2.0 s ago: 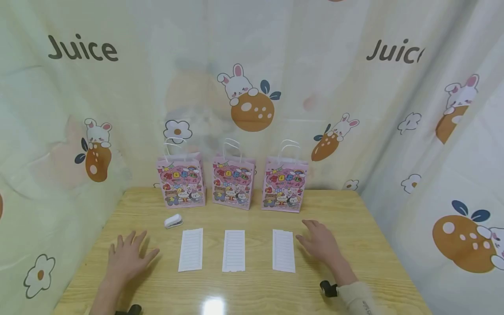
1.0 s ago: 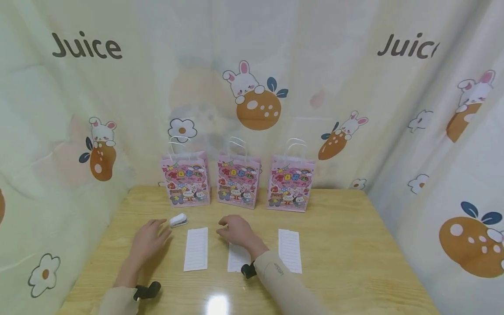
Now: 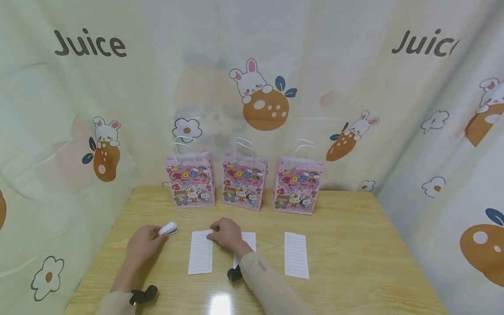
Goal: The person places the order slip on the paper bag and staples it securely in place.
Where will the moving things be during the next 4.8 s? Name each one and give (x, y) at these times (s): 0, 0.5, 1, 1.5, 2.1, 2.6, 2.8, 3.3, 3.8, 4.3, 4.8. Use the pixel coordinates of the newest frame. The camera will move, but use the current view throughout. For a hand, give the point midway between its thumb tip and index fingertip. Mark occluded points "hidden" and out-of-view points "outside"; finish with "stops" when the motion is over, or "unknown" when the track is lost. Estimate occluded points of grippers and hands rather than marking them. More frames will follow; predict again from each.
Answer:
pink cartoon paper bag: (191, 181) (191, 181) (191, 181) (192, 184) (197, 198) (203, 211) stops
white order slip: (201, 252) (201, 252) (206, 254) (212, 236) (206, 203) stops
left hand: (176, 228) (170, 197) (177, 165) (185, 164) (192, 180) (195, 190) (197, 191) (205, 189) (184, 201) (182, 227) (175, 223)
right hand: (218, 229) (219, 231) (220, 229) (224, 212) (220, 184) stops

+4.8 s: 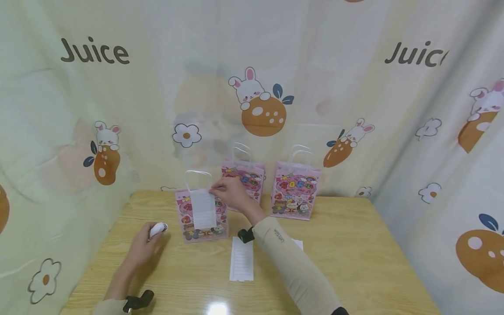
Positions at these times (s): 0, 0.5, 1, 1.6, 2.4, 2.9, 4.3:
small white stapler: (157, 229) (161, 210) (181, 189) (196, 187) (200, 191) (199, 193) (172, 250)
pink cartoon paper bag: (202, 214) (202, 215) (203, 215) (204, 215) (202, 216) (201, 219) (198, 203)
white order slip: (204, 209) (204, 209) (204, 209) (204, 211) (202, 212) (201, 215) (197, 197)
left hand: (173, 226) (176, 206) (194, 188) (210, 185) (215, 192) (213, 193) (190, 246)
right hand: (220, 190) (220, 190) (219, 190) (219, 190) (215, 199) (213, 198) (208, 179)

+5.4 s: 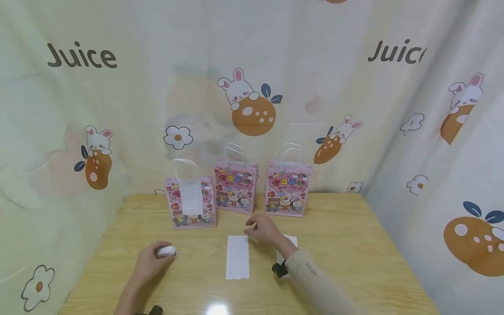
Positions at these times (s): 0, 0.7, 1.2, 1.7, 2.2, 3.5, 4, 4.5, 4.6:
pink cartoon paper bag: (235, 187) (235, 187) (235, 187) (235, 187) (235, 187) (234, 187) (233, 189) (242, 193) (242, 195)
white order slip: (238, 257) (238, 257) (238, 254) (235, 239) (237, 200) (234, 183) (233, 182) (241, 187) (242, 188)
left hand: (184, 247) (183, 245) (185, 240) (206, 254) (229, 257) (234, 251) (226, 250) stops
right hand: (253, 225) (254, 234) (255, 233) (256, 222) (255, 190) (250, 167) (250, 167) (258, 172) (259, 173)

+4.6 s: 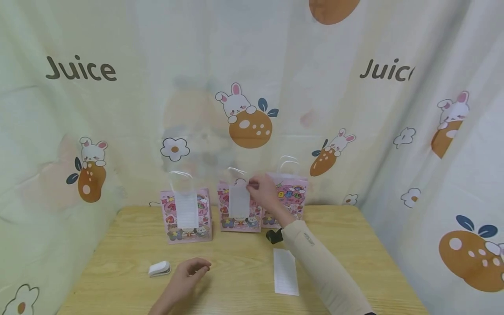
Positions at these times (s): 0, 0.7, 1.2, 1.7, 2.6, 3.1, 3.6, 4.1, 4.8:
small white stapler: (159, 269) (159, 269) (159, 269) (159, 269) (160, 263) (164, 246) (177, 225) (207, 215) (227, 207)
pink cartoon paper bag: (239, 207) (237, 224) (231, 232) stops
white order slip: (239, 199) (237, 218) (231, 225) (232, 225) (233, 225) (231, 226) (229, 228) stops
left hand: (219, 262) (202, 266) (172, 256) (172, 253) (176, 257) (175, 239) (190, 222) (218, 210) (239, 204)
right hand: (255, 184) (252, 201) (248, 206) (250, 206) (251, 207) (249, 207) (247, 207) stops

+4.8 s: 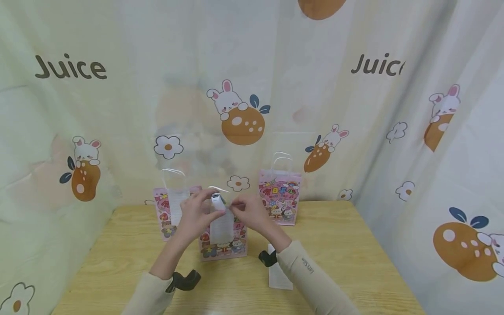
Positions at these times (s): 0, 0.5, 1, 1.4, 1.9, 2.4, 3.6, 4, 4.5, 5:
small white stapler: (218, 203) (220, 206) (221, 210) (221, 210) (221, 212) (216, 209) (179, 257) (177, 258) (174, 262) (171, 260)
pink cartoon paper bag: (224, 232) (222, 232) (222, 234) (221, 235) (221, 237) (221, 237) (237, 213) (236, 207) (234, 206) (231, 205)
white order slip: (221, 226) (221, 227) (220, 230) (219, 232) (220, 234) (219, 229) (237, 204) (235, 199) (233, 197) (230, 196)
left hand: (232, 201) (234, 204) (234, 210) (235, 210) (236, 212) (229, 209) (197, 251) (194, 253) (191, 256) (188, 254)
right hand: (238, 205) (238, 205) (235, 216) (229, 216) (230, 215) (236, 212) (254, 191) (253, 185) (249, 183) (246, 182)

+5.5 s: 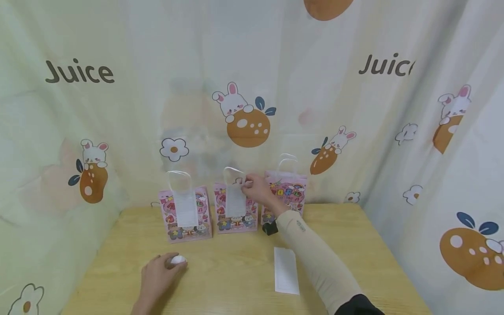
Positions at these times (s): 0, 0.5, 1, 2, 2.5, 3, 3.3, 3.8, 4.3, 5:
white order slip: (286, 270) (286, 270) (286, 270) (286, 270) (286, 271) (280, 262) (276, 248) (283, 207) (284, 196) (280, 196)
left hand: (193, 255) (192, 253) (189, 255) (180, 259) (194, 271) (211, 278) (221, 280) (230, 283) (227, 282) (219, 279)
right hand: (251, 186) (256, 175) (280, 212) (294, 248) (296, 249) (293, 239) (294, 226) (299, 196) (299, 183) (297, 181)

